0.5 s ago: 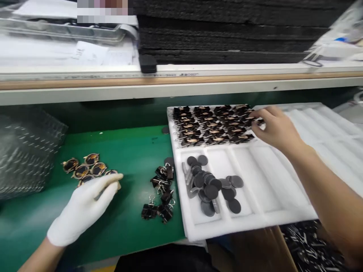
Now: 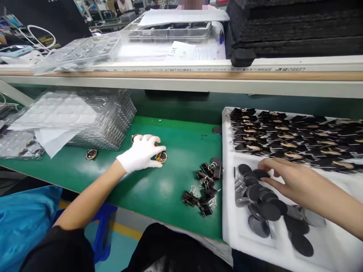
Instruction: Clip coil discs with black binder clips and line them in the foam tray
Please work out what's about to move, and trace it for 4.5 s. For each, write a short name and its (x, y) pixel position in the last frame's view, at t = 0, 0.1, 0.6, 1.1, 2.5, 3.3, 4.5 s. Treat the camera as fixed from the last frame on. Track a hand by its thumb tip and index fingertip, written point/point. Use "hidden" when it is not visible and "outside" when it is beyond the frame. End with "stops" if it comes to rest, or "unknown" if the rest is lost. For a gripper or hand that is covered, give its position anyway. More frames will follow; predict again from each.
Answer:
gold-rimmed coil disc: (162, 157) (163, 156) (191, 152) (208, 155) (225, 148) (224, 139) (216, 163)
dark gray round pad: (261, 174) (264, 167) (203, 164) (206, 153) (220, 148) (226, 140) (214, 165)
black binder clip: hidden hidden hidden hidden (196, 145) (204, 141) (201, 155)
left hand: (161, 165)/(164, 149) (166, 163)/(166, 154) (190, 147)/(192, 146) (206, 155)/(205, 135) (201, 136)/(190, 143) (200, 146)/(181, 149) (205, 144)/(198, 151)
right hand: (264, 175)/(261, 171) (266, 170)/(264, 166) (203, 166)/(202, 160) (207, 158)/(204, 145) (216, 151)/(216, 145) (224, 143)/(223, 135) (210, 169)/(203, 165)

